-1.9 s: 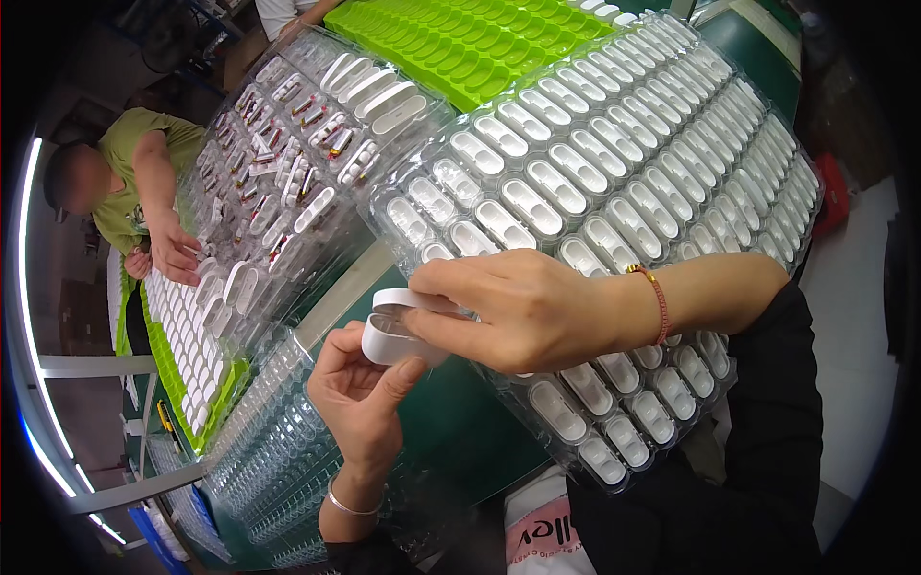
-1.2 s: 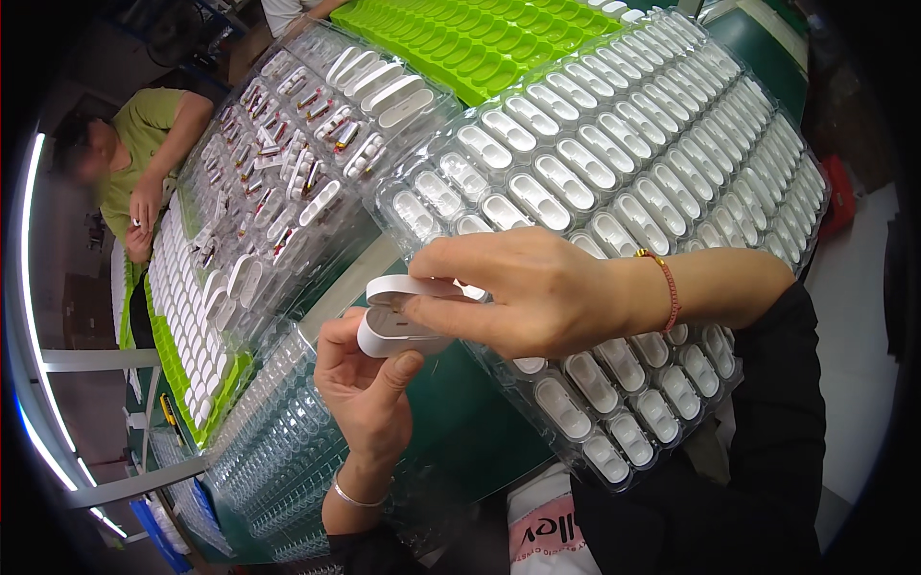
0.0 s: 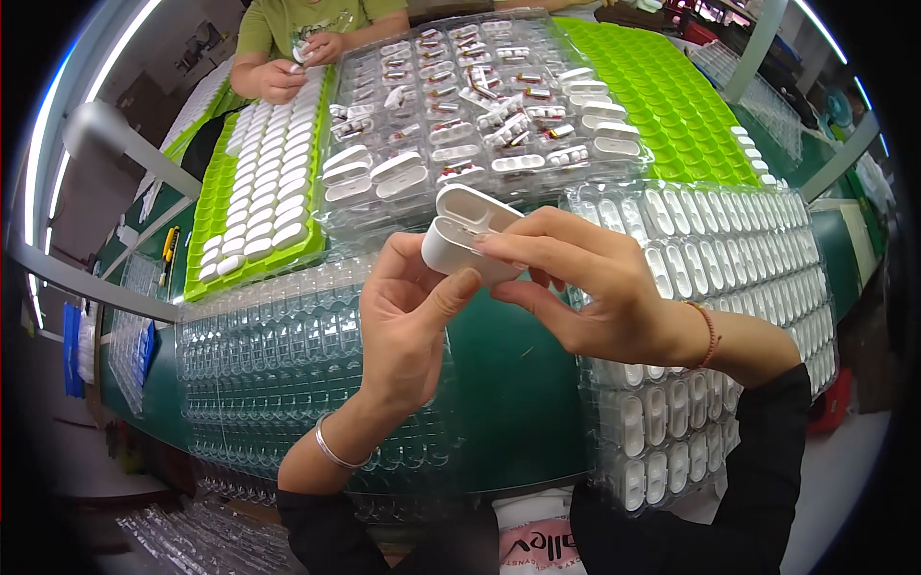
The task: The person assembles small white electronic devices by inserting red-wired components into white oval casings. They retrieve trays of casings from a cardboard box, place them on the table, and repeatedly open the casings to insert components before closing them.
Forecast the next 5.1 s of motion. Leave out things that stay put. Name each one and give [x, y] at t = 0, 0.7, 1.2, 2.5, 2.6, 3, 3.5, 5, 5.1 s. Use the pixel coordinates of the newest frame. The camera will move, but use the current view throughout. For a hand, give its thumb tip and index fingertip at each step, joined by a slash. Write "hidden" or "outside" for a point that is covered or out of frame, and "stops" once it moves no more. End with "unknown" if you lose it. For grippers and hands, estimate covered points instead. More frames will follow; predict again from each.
white oval casing with hinged lid: [472, 237] [352, 126] [334, 144] hidden hidden hidden hidden hidden hidden
empty clear plastic tray: [309, 381] [309, 381] [309, 381] hidden hidden outside outside stops
cardboard box: hidden hidden hidden [340, 432] [340, 432] [340, 432] [340, 432] [309, 453] [312, 458]
left hand: [473, 280]/[459, 243] [326, 426]/[313, 407] [323, 502]/[326, 506] unknown
right hand: [510, 294]/[494, 257] [369, 136]/[362, 135] [401, 147]/[383, 145] [355, 474]/[329, 481] [358, 461]/[332, 466] [357, 452]/[335, 458] [370, 452]/[332, 435] [375, 439]/[333, 437] [374, 434]/[333, 433]

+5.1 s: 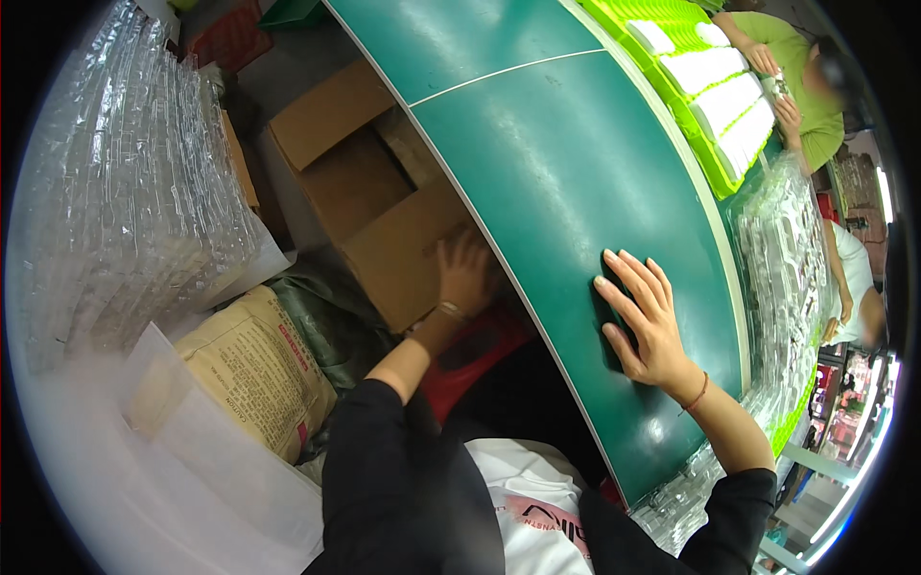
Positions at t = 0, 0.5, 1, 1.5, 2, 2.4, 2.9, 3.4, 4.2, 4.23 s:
cardboard box: [377, 194] [375, 203] [382, 248] [372, 222] [353, 208] [352, 223] [372, 188] [345, 201] [340, 194] [347, 189]
white foam sheet: hidden hidden hidden hidden [292, 187] [292, 187] [292, 187] [348, 192] [215, 467] [213, 463]
left hand: [480, 267]/[474, 240] [404, 247]/[389, 221] [400, 380]/[383, 377] [392, 292]/[392, 269] [294, 304]/[287, 304] [313, 301]/[310, 291] [365, 278]/[358, 269] [373, 258]/[379, 257] [210, 509]/[193, 492] [213, 508]/[198, 494]
right hand: [607, 329]/[594, 282] [600, 324]/[592, 280] [585, 317]/[574, 288] [376, 294]/[375, 289] [383, 311]/[385, 305] [379, 272]/[388, 276] [499, 247]/[493, 229] [484, 243]/[477, 229] [470, 217]/[467, 207] [470, 219]/[468, 208]

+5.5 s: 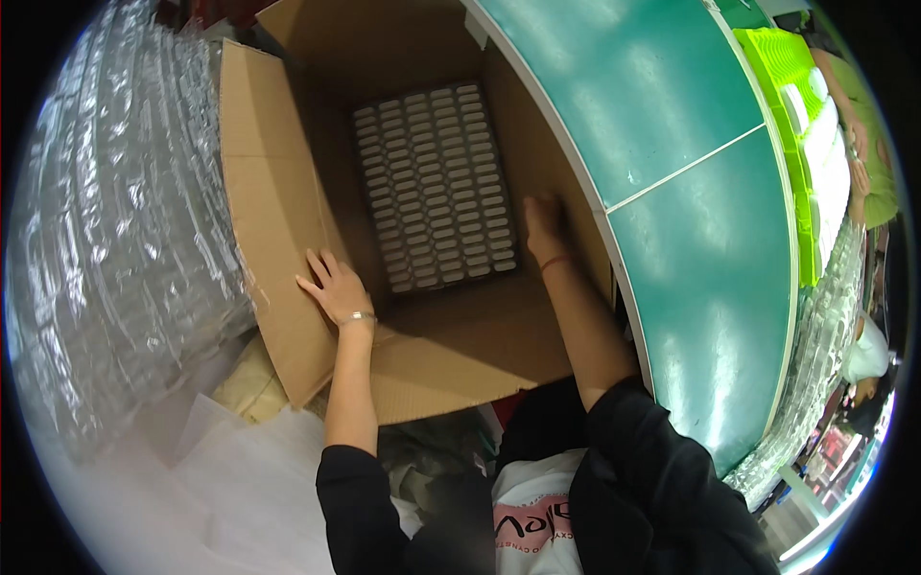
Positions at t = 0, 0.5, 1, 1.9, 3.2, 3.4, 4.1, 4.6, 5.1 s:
cardboard box: [417, 216] [425, 196] stops
left hand: [363, 274]/[347, 255] [396, 294]/[397, 293] [405, 287]/[394, 287] [381, 286]/[387, 288] [370, 279]/[372, 281] [383, 280]/[377, 279] [395, 259]/[384, 257] [409, 246]/[400, 233] [405, 253]/[385, 233]
right hand: [528, 201]/[539, 195] [514, 245]/[523, 245] [509, 255]/[512, 263] [514, 260]/[521, 266] [526, 264]/[518, 263] [522, 262]/[516, 262] [478, 233]/[494, 222] [500, 227]/[507, 209] [510, 231]/[513, 206]

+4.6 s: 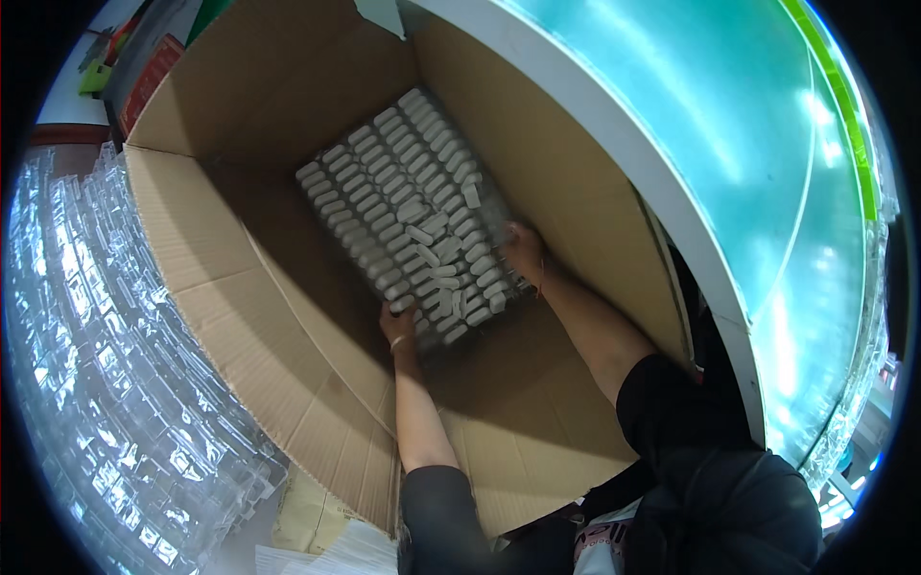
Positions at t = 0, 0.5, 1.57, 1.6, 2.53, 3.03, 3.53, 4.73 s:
clear tray of white casings: [410, 223] [412, 235] [402, 431] [406, 436] outside [740, 545] [787, 273] [768, 243]
left hand: [415, 301]/[400, 290] [412, 317]/[382, 304] [400, 495]/[322, 472] [403, 506]/[326, 486] outside outside [732, 523]/[714, 505] [625, 419]/[415, 317]
right hand: [504, 241]/[504, 218] [517, 251]/[510, 222] [577, 381]/[552, 336] [576, 394]/[548, 349] [730, 516]/[739, 520] [872, 336]/[882, 283] [841, 187]/[835, 148] [855, 222]/[834, 214]

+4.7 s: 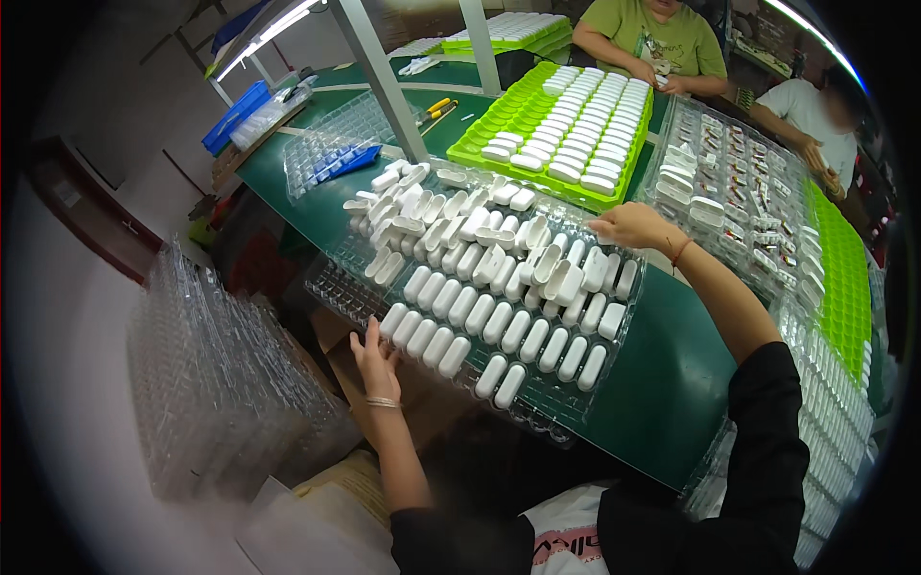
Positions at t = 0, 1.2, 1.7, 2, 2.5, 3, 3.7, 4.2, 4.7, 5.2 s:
clear tray of white casings: [482, 287] [520, 280] stops
white oval casing body: hidden hidden [666, 275] [745, 325] [759, 354] [737, 364] [739, 353] [739, 356] [744, 364] [744, 365]
white oval casing lid: hidden hidden [813, 345] [808, 343] [792, 340] [767, 342] [766, 343] stops
left hand: [373, 324]/[358, 330] [619, 240]/[601, 224] [667, 284]/[674, 259] [738, 331]/[748, 311] [758, 361]/[762, 336] [734, 376]/[748, 338] [740, 366]/[747, 331] [741, 360]/[740, 328] [742, 372]/[741, 340] [742, 374]/[741, 339]
right hand: [590, 226]/[606, 234] [784, 322]/[779, 307] [819, 355]/[817, 354] [804, 341]/[808, 344] [795, 350]/[787, 342] [760, 368]/[765, 344] [756, 370]/[764, 343] [759, 368]/[768, 346] [759, 374]/[767, 355] [758, 383]/[769, 360]

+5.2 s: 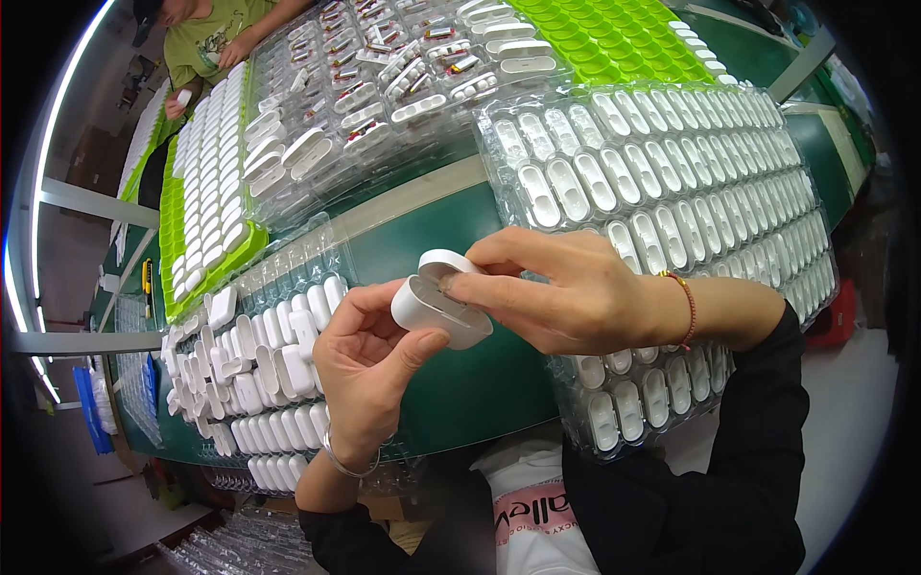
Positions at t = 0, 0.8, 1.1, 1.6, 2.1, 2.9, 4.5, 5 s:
white oval casing body: [440, 313] [451, 301] [438, 324] [281, 279] [292, 134] [294, 126] stops
white oval casing lid: [449, 267] [454, 260] [433, 277] [272, 248] [286, 122] stops
red-wired white component: hidden hidden hidden hidden hidden [370, 114] [383, 307] [392, 358]
left hand: [439, 338]/[409, 285] [450, 331]/[419, 288] [424, 339]/[407, 302] [307, 323]/[289, 293] [289, 420]/[281, 410] [338, 412]/[342, 407] [397, 350]/[397, 345] [413, 372]/[382, 337]
right hand: [496, 299]/[464, 283] [500, 295]/[472, 286] [486, 303]/[451, 291] [340, 261]/[321, 251] [324, 113]/[316, 114] [390, 130]/[383, 120] [410, 331]/[385, 301] [438, 349]/[398, 332]

